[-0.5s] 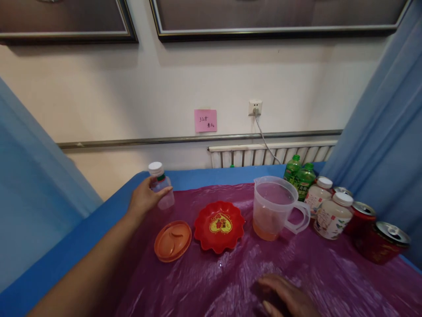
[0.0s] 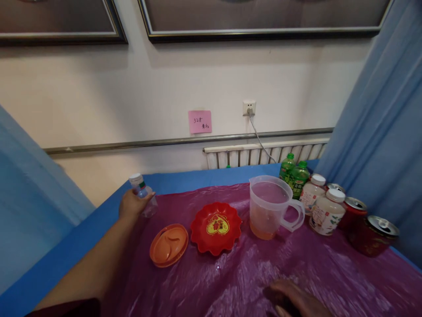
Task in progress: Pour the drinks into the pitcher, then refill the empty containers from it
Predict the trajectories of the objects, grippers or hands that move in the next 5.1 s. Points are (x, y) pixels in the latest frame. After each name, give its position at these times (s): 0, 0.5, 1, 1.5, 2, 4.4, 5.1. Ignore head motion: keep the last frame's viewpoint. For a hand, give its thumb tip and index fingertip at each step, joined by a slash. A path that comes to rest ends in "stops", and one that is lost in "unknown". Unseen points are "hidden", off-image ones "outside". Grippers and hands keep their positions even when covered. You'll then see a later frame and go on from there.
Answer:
clear water bottle with red and green label: (144, 196) (165, 188) (219, 251) (229, 261) (234, 273) (144, 194) (144, 194)
tea bottle with yellow fruit label: (327, 213) (327, 213) (327, 213) (327, 213) (327, 213) (335, 243) (328, 313)
white bottle cap: (336, 195) (336, 195) (336, 195) (336, 195) (336, 195) (343, 210) (308, 284)
left hand: (154, 192)/(143, 194) (170, 197)/(165, 182) (210, 269)/(226, 240) (218, 279)/(235, 247) (216, 289)/(236, 250) unknown

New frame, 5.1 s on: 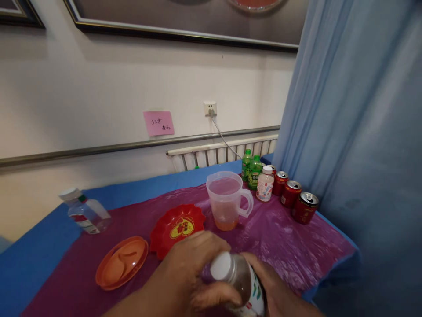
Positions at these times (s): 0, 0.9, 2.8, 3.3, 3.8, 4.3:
tea bottle with yellow fruit label: (243, 286) (238, 269) (226, 169) (209, 207) (197, 249) (197, 274)
white bottle cap: (222, 267) (196, 233) (169, 302) (163, 211) (177, 241) (180, 255)
left hand: (243, 308)/(231, 265) (209, 224)/(206, 238) (180, 304)/(183, 282) (174, 218)/(175, 197) (189, 244)/(194, 220) (190, 262)/(200, 238)
right hand: outside/(229, 267) (244, 292)/(241, 250) (230, 170)/(222, 179) (219, 216)/(214, 191) (219, 256)/(216, 225) (217, 295)/(210, 252)

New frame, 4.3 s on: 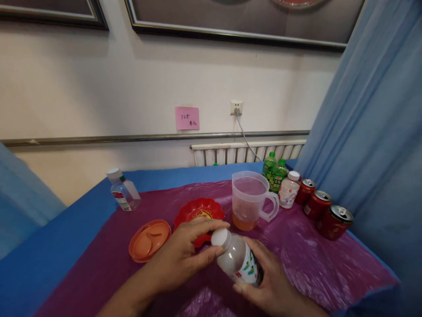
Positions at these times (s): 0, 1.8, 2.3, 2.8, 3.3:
tea bottle with yellow fruit label: (237, 259) (105, 208) stops
tea bottle with pink fruit label: (289, 190) (289, 190) (293, 193) (296, 196) (302, 292)
white bottle cap: (220, 238) (92, 193) stops
white bottle cap: (293, 175) (293, 175) (300, 178) (306, 182) (287, 275)
left hand: (223, 247)/(232, 227) (122, 198)/(100, 196) (164, 234)/(157, 215) (204, 257)/(208, 235) (293, 296)/(325, 279)
right hand: (239, 284)/(234, 243) (259, 279)/(254, 262) unknown

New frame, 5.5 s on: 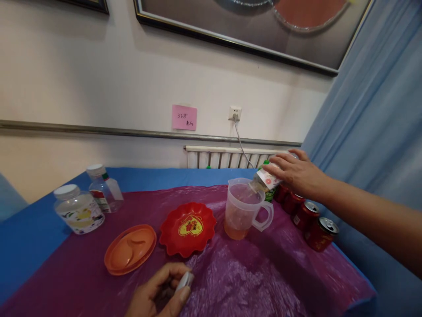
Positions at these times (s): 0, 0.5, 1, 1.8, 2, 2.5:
tea bottle with pink fruit label: (266, 179) (255, 173) (261, 179) (244, 251) (244, 260) outside
white bottle cap: hidden hidden (182, 289) (226, 241) (226, 250) outside
right hand: (279, 174)/(264, 170) (256, 178)/(245, 184) (270, 176)/(257, 172) (243, 267)/(247, 234) (240, 282)/(241, 244) outside/(198, 294)

